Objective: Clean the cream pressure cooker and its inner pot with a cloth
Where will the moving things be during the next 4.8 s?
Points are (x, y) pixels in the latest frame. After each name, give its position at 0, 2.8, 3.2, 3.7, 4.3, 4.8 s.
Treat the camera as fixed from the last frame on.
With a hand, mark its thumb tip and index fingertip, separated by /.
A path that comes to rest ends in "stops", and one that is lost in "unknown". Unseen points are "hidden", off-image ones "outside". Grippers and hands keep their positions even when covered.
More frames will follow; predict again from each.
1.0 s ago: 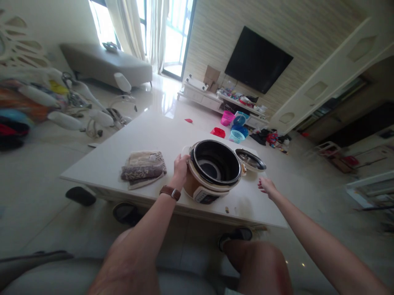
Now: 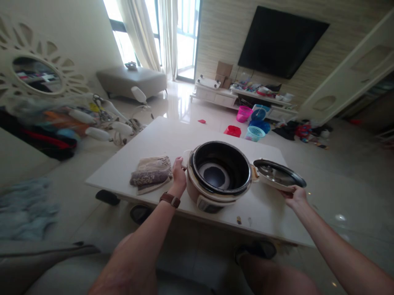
cream and maroon cooker lid: (280, 175) (216, 162) (218, 164) stops
left hand: (181, 159)/(183, 160) (185, 153)/(187, 147) (190, 156)/(189, 149) (197, 160)/(195, 153) stops
right hand: (287, 186)/(291, 185) (215, 141)/(224, 137) (214, 146)/(222, 142) stops

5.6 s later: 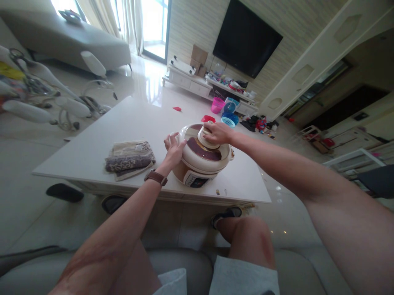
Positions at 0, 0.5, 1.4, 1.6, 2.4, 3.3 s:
cream and brown pressure cooker body: (198, 170) (197, 170) (199, 159) (200, 156) stops
cream and maroon cooker lid: (205, 146) (206, 146) (205, 136) (205, 133) stops
left hand: (185, 141)/(179, 134) (185, 142)/(180, 135) (186, 144)/(179, 136) (189, 146)/(182, 137) (147, 166)/(142, 157) unknown
right hand: (203, 136)/(204, 131) (205, 137)/(204, 130) (203, 126)/(206, 120) (203, 123)/(206, 117) (211, 175)/(208, 173) (230, 163)/(228, 162)

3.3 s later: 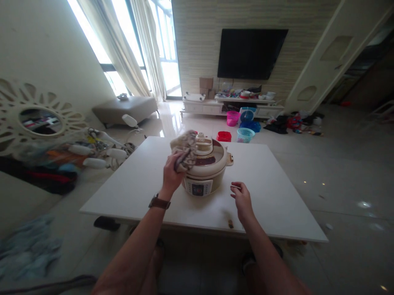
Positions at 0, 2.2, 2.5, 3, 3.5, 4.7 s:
beige patterned cloth: hidden (175, 149) (192, 160) (170, 152) (182, 164) (176, 160)
right hand: (232, 186)/(232, 185) (211, 188)/(217, 173) stops

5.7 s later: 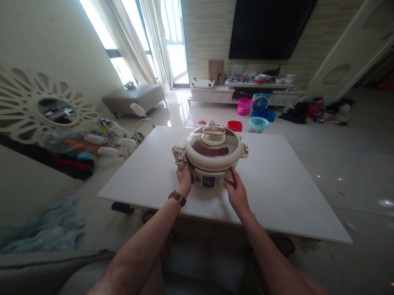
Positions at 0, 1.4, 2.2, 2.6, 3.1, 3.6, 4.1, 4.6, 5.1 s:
beige patterned cloth: (181, 159) (195, 182) (191, 176) (191, 173) (190, 173) (199, 179) (209, 186) (198, 184) (193, 179)
left hand: (187, 160)/(187, 160) (201, 182)/(202, 181) (194, 173)/(194, 172) stops
right hand: (225, 183)/(231, 166) (224, 183)/(231, 166) (224, 178)/(227, 178) (218, 175)/(222, 180) (219, 176)/(223, 179) (219, 177)/(224, 180) (227, 176)/(229, 178) (226, 177)/(227, 179) (218, 177)/(220, 182)

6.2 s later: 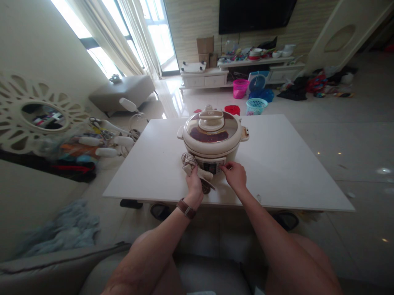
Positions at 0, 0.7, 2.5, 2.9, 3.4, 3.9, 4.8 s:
beige patterned cloth: (195, 168) (206, 146) (181, 145) (197, 172) (227, 179) (226, 179) (224, 133)
left hand: (197, 164)/(196, 164) (219, 169)/(217, 153) (191, 152)/(188, 146) (202, 170)/(201, 169) (225, 173)/(225, 171) (219, 164)/(218, 160) (192, 156)/(196, 155)
right hand: (220, 165)/(223, 170) (221, 181)/(220, 182) (217, 190)/(217, 192) (230, 175)/(230, 178) (249, 154)/(242, 161) unknown

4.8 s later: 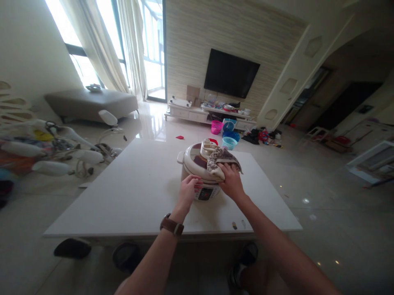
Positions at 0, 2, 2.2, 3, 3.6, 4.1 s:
beige patterned cloth: (222, 162) (225, 184) hidden hidden (222, 191) (220, 190)
left hand: (199, 180)/(200, 179) (197, 169)/(185, 165) (206, 171)/(196, 160) (204, 170)/(201, 161) stops
right hand: (221, 176)/(219, 164) (224, 180)/(221, 182) unknown

